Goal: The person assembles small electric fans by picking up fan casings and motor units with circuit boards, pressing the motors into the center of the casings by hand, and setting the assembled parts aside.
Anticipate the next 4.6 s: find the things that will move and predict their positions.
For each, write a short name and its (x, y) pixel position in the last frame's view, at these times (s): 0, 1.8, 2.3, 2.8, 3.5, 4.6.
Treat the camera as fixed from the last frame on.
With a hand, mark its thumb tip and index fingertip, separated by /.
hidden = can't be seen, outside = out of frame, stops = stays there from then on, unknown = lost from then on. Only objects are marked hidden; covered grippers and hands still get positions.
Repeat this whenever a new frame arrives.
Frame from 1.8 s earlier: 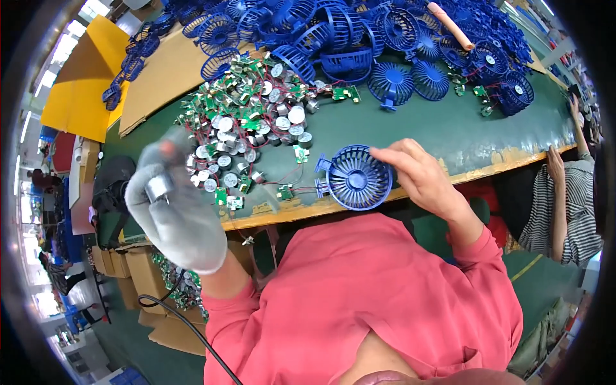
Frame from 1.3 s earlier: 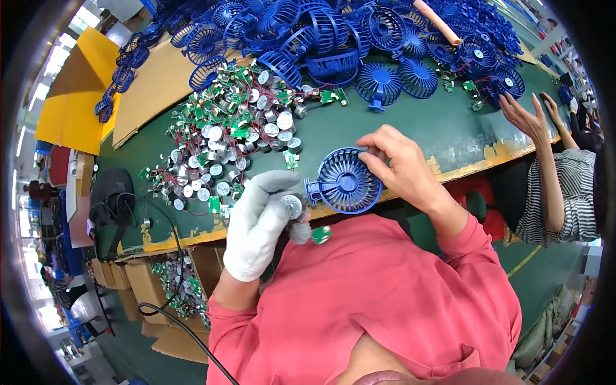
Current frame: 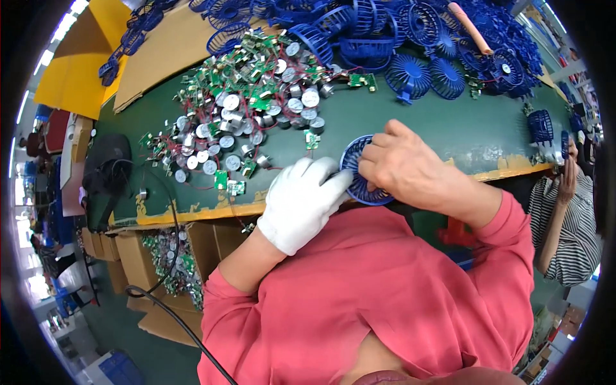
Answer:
blue fan casing: (372, 170) (532, 120) stops
blue fan casing: (408, 76) (445, 133) (381, 167) (374, 166) stops
silver motor with circuit board: hidden (280, 178) (348, 189) (370, 167) hidden (369, 168)
left hand: (340, 198)/(345, 176) (234, 186)/(216, 167) (329, 204)/(339, 189) (347, 209)/(353, 171) (344, 198)/(349, 175) (348, 201)/(349, 180)
right hand: (373, 180)/(374, 174) (430, 167)/(441, 136) (369, 220)/(376, 169) (375, 176)/(369, 156) (375, 187)/(365, 160) (372, 188)/(375, 165)

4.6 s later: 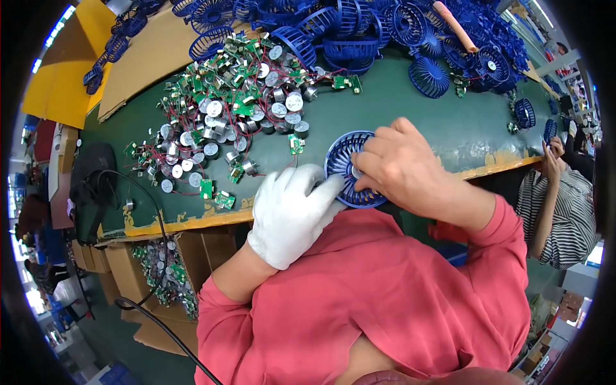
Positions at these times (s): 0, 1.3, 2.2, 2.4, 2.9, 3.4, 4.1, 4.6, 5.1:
blue fan casing: (358, 169) (521, 115) stops
blue fan casing: (428, 77) (435, 70) (400, 132) (372, 162) (366, 160) (359, 168) stops
blue fan casing: (348, 51) (348, 51) (348, 51) (348, 51) (348, 51) (348, 51) (348, 51) (348, 51) (398, 76)
silver motor with circuit board: (357, 171) (522, 114) stops
silver motor with circuit board: hidden hidden (180, 171) (204, 161) (330, 189) (358, 170) stops
left hand: (337, 205)/(338, 184) (306, 199)/(307, 184) (196, 172)/(172, 154) (207, 182)/(202, 139) (345, 201)/(334, 151) (341, 203)/(341, 174) (320, 194)/(318, 173) (241, 143)/(229, 137) (236, 136)/(230, 131)
right hand: (361, 190)/(363, 168) (415, 81)/(432, 54) (408, 119)/(401, 107) (365, 142)/(360, 132) (342, 212)/(331, 181) (364, 179)/(359, 163) (359, 184)/(356, 164) (361, 46)/(365, 28) (423, 86)/(414, 97)

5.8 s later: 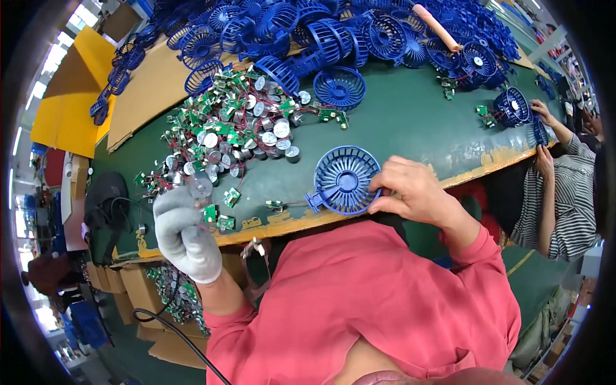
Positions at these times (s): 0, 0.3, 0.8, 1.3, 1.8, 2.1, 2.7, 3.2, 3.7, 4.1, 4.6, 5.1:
blue fan casing: (339, 88) (339, 88) (339, 88) (339, 88) (339, 88) (339, 88) (339, 88) (339, 88) (339, 88) (342, 87) (385, 127) (387, 138)
silver motor with circuit board: (199, 187) (274, 206) (345, 200) (350, 181) stops
left hand: (192, 230)/(196, 215) (236, 261)/(253, 238) (328, 265)/(331, 238) (332, 216)/(329, 189) (326, 212)/(328, 194) (329, 211)/(330, 192) (329, 214)/(330, 196) (331, 215)/(331, 196) (316, 218)/(309, 193) (246, 191)/(239, 181) (249, 163)/(241, 159) (211, 178)/(213, 174)
right hand: (371, 211)/(377, 188) (365, 209)/(361, 170) (340, 217)/(328, 196) (354, 191)/(349, 176) (350, 195)/(355, 186) (350, 196)/(354, 178) (356, 193)/(349, 176) (354, 191)/(354, 179) (353, 188)/(345, 169) (365, 113)/(359, 98) (405, 142)/(406, 138) (404, 165)/(406, 155)

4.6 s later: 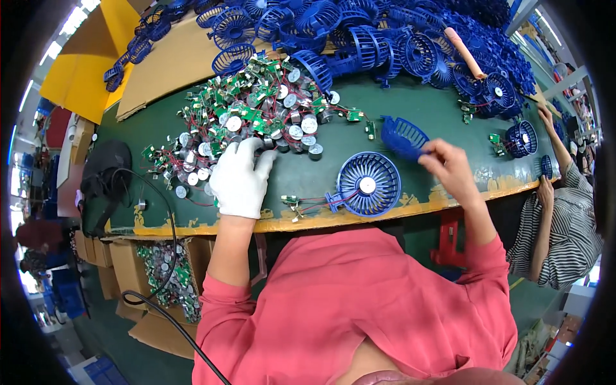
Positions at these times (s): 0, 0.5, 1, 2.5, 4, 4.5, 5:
blue fan casing: hidden hidden (361, 196) hidden hidden hidden (488, 147)
blue fan casing: (369, 184) (369, 184) (369, 184) hidden hidden hidden (493, 144)
blue fan casing: (405, 139) (406, 149) (369, 178) (369, 177) (371, 183) (372, 180) (498, 141)
silver motor with circuit board: hidden (259, 190) (298, 196) (391, 196) (368, 187) hidden hidden
left hand: (268, 153)/(259, 147) (233, 162)/(235, 157) (265, 197)/(266, 193) (346, 214)/(347, 204) (339, 210)/(347, 192) (346, 212)/(339, 156) (330, 208)/(330, 175)
right hand: (422, 156)/(423, 152) (418, 178)/(422, 168) (392, 188)/(397, 178) (375, 221)/(366, 198) (372, 197)/(378, 187) (360, 225)/(356, 183) (483, 155)/(496, 134)

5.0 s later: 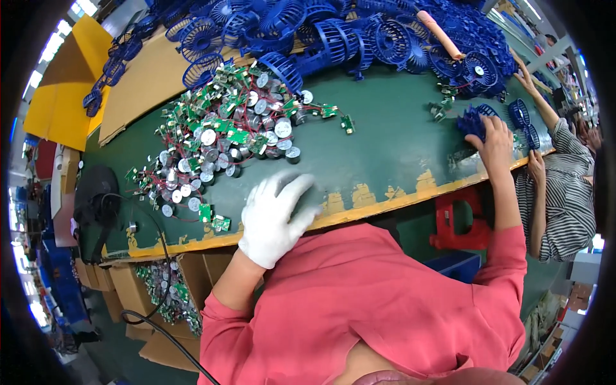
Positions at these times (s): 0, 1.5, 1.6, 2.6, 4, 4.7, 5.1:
blue fan casing: hidden (393, 101) (392, 105) (401, 107) (338, 199) (346, 192) (347, 196)
silver motor with circuit board: hidden (279, 173) (256, 165) (198, 226) (251, 218) (323, 216) (348, 197)
left hand: (314, 211)/(309, 177) (282, 185)/(283, 163) (265, 179)/(261, 152) (220, 213)/(199, 181) (262, 233)/(254, 194) (337, 230)/(324, 182) (332, 233)/(332, 202)
right hand: (469, 137)/(480, 115) (402, 89)/(407, 81) (402, 90)/(407, 82) (414, 92)/(415, 87) (347, 170)/(348, 164) (335, 241)/(324, 208) (352, 204)/(350, 191)

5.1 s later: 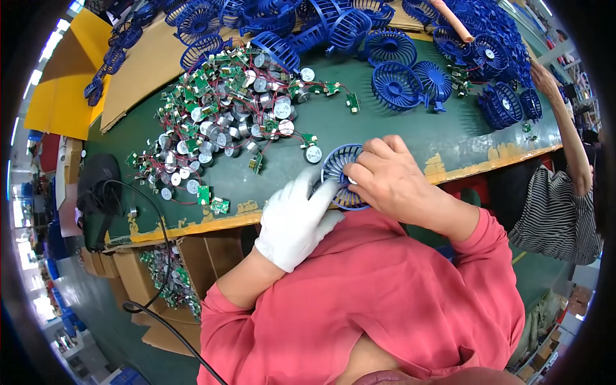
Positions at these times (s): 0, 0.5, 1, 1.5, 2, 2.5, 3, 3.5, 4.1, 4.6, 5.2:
blue fan casing: (397, 86) (397, 86) (397, 86) (398, 84) (383, 105) (376, 141) (350, 172) (348, 175) (348, 175) (350, 173) (346, 168)
silver motor with circuit board: hidden hidden hidden hidden (231, 132) (264, 173) (298, 181) (322, 191) (352, 178) (351, 171) (344, 170)
left hand: (334, 217)/(334, 183) (322, 204)/(325, 186) (281, 183)/(275, 166) (254, 145)/(249, 134) (212, 131)/(210, 121) (241, 187)/(240, 180) (255, 210)/(278, 202) (287, 215)/(300, 212) (328, 211)/(313, 160) (330, 208)/(328, 178) (327, 202)/(325, 180)
right hand: (356, 186)/(354, 172) (351, 188)/(356, 179) (360, 182)/(353, 158) (406, 112)/(407, 95) (408, 140)/(403, 129) (401, 158)/(382, 151) (351, 156)/(342, 157) (340, 194)/(320, 158) (344, 190)/(343, 176) (352, 181)/(350, 168) (352, 185)/(347, 167)

